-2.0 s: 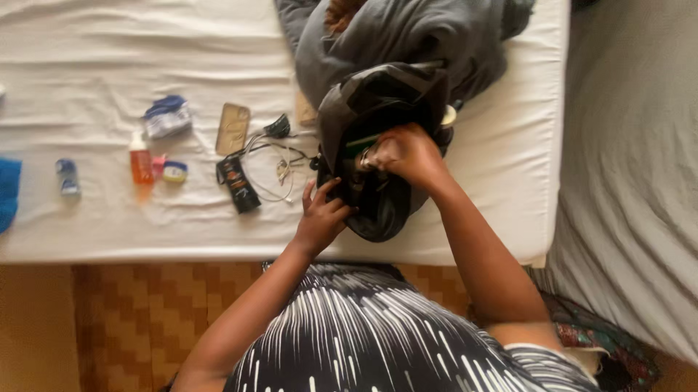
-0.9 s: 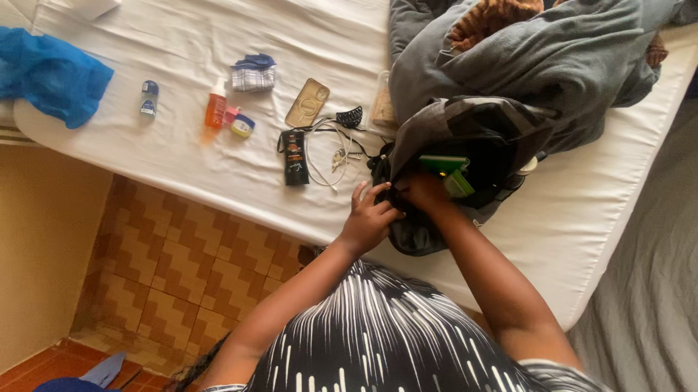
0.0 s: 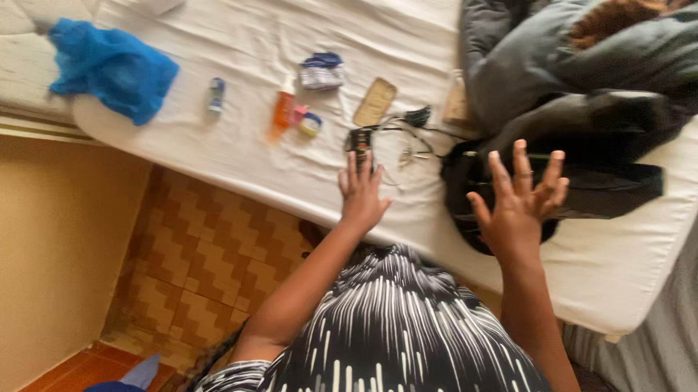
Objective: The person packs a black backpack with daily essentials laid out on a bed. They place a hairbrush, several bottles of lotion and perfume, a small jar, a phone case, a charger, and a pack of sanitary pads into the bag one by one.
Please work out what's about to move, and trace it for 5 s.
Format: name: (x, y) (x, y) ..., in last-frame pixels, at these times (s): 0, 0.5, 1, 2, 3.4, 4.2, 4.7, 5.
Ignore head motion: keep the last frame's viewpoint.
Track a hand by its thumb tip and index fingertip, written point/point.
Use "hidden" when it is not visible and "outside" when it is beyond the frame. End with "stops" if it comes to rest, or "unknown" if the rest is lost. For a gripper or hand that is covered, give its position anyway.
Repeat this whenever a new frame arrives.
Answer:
blue carrier bag: (115, 71) (115, 71) (115, 71) (130, 59) (268, 78) (171, 16) (236, 101) (216, 117)
left hand: (392, 203)/(381, 163) (253, 201)/(236, 178) (223, 182)/(218, 167) (155, 66)/(158, 72) (230, 63)/(247, 74) outside (193, 79)/(223, 90) (223, 112)/(226, 111)
right hand: (469, 198)/(492, 160) (318, 187)/(317, 143) (265, 136)/(267, 111) (241, 124)/(251, 105) (333, 101)/(307, 108) (300, 86)/(277, 82) (282, 120)/(279, 119) (238, 141)/(244, 136)

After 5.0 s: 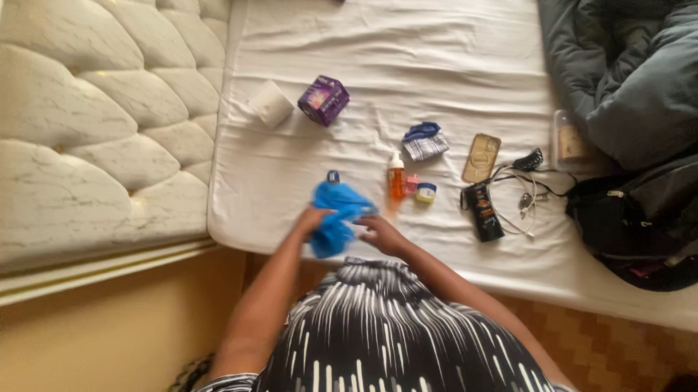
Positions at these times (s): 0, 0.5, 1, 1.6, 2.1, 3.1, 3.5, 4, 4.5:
blue carrier bag: (336, 218) (198, 168) (199, 175) stops
purple sanitary pad pack: (323, 100) (323, 100) (341, 114) (390, 183) (432, 200) (439, 219) (439, 227) (456, 234) (449, 219)
left hand: (337, 209)/(332, 205) (277, 141)/(237, 130) (354, 122)/(323, 103) (359, 179)/(396, 176) (449, 236)/(410, 168) (435, 248)/(440, 181) (431, 258)/(447, 189) (464, 212)/(472, 203) (446, 196)/(454, 189)
right hand: (359, 235)/(360, 227) (448, 236)/(443, 233) (447, 249)/(443, 242) (398, 206)/(409, 145) (456, 197)/(448, 185) (472, 204)/(478, 203) (498, 194)/(501, 191) (473, 211)/(478, 203) (454, 222)/(456, 218)

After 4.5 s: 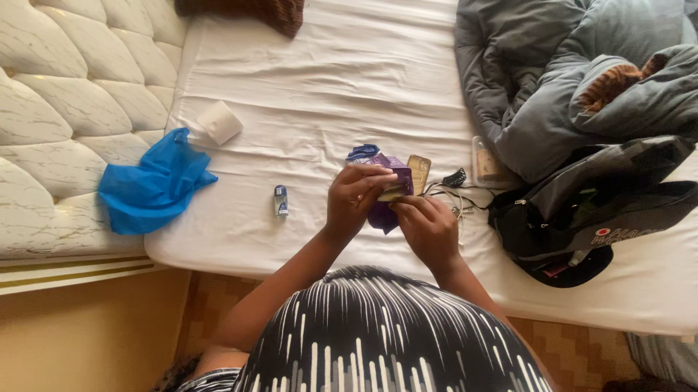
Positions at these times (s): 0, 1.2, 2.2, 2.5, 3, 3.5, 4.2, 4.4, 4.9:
purple sanitary pad pack: (387, 199) (384, 216) (397, 213) (400, 218) (400, 221) (392, 218) (356, 213) (370, 211) (371, 213)
yellow patterned wrapped pad: hidden hidden (402, 195) (409, 195) (407, 196) (419, 192) (540, 163) (477, 179) (427, 246)
left hand: (386, 184)/(391, 177) (396, 192)/(397, 175) (401, 237)/(406, 176) (397, 243)/(405, 183) (396, 245)/(403, 182) (385, 241)/(387, 184) (343, 233)/(359, 176) (357, 232)/(369, 170) (363, 234)/(367, 171)
right hand: (395, 211)/(396, 206) (388, 209)/(391, 200) (406, 202)/(409, 192) (421, 198)/(424, 192) (418, 194)/(420, 188) (436, 186)/(439, 179) (582, 170)/(592, 166) (512, 177)/(507, 166) (399, 212)/(402, 182)

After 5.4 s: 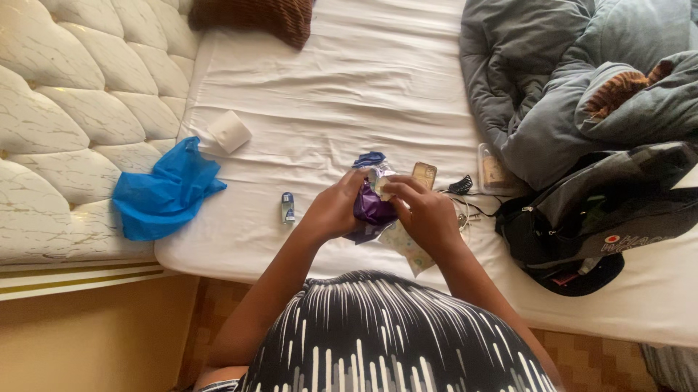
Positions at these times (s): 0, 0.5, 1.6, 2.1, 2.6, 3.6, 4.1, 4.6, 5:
purple sanitary pad pack: (372, 209) (379, 203) (362, 209) (375, 207) (377, 209) (383, 216) (386, 213) (386, 219) (386, 228)
yellow patterned wrapped pad: (412, 248) (415, 252) (468, 216) (449, 254) (420, 252) (452, 247) (427, 257) (422, 255) (420, 257)
yellow patterned wrapped pad: (383, 187) (385, 186) hidden hidden hidden hidden hidden hidden (397, 207)
left hand: (373, 225)/(369, 168) (382, 216)/(378, 164) (357, 230)/(360, 169) (373, 230)/(368, 167) (384, 232)/(383, 167) (377, 237)/(390, 186) (378, 233)/(391, 181) (382, 234)/(397, 187) (383, 232)/(386, 199)
right hand: (390, 200)/(387, 190) (400, 201)/(392, 189) (469, 175)/(462, 171) (418, 204)/(412, 198) (394, 203)/(394, 189) (434, 197)/(436, 193) (404, 212)/(401, 204) stops

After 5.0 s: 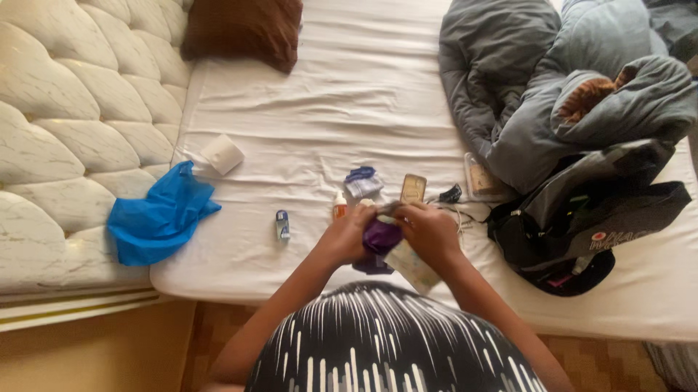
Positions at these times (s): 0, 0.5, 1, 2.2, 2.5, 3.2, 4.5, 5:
purple sanitary pad pack: (378, 240) (382, 241) (387, 243) (396, 242) (363, 254) (246, 232) (170, 260) (171, 256)
yellow patterned wrapped pad: (413, 267) (424, 268) (421, 269) (453, 266) (537, 246) (463, 237) (332, 260) (327, 256)
yellow patterned wrapped pad: (387, 219) (393, 219) (399, 219) (432, 215) (528, 178) (442, 191) (307, 226) (306, 221)
left hand: (376, 245)/(378, 212) (379, 259)/(385, 210) (395, 240)/(402, 208) (389, 254)/(400, 213) (353, 261)/(376, 221) (250, 227)/(249, 227) (181, 258)/(179, 276) (168, 257)/(170, 277)
right hand: (395, 220)/(394, 214) (403, 219)/(404, 211) (403, 222)/(404, 214) (431, 220)/(429, 208) (472, 209)/(471, 200) (455, 189)/(455, 182) (319, 220)/(323, 226) (315, 218)/(322, 219)

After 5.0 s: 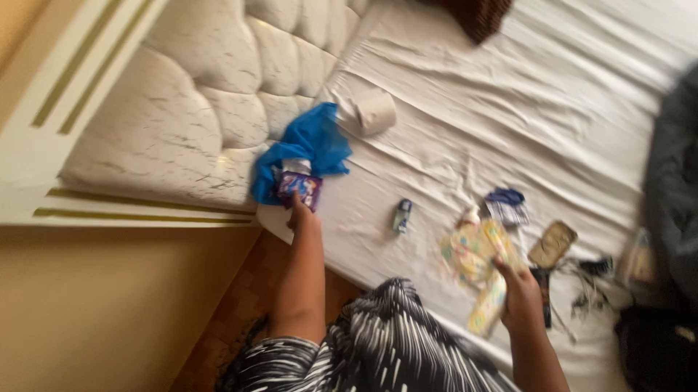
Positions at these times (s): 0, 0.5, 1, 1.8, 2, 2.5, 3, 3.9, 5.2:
black backpack: (660, 348) (660, 348) (660, 348) (660, 348) (660, 348) (660, 348) (655, 320) (639, 275) (666, 274)
yellow patterned wrapped pad: (487, 303) (485, 278) (558, 289) (575, 344) outside outside outside outside (696, 386)
yellow patterned wrapped pad: (478, 250) (492, 239) (512, 244) (565, 352) outside outside outside outside outside
left hand: (297, 188)/(285, 202) (481, 249)/(487, 247) (501, 251)/(504, 248) (564, 344)/(570, 323) outside outside outside outside outside
right hand: (497, 259)/(494, 257) (534, 263)/(514, 255) (576, 307)/(567, 290) (570, 362)/(570, 343) outside outside outside outside outside

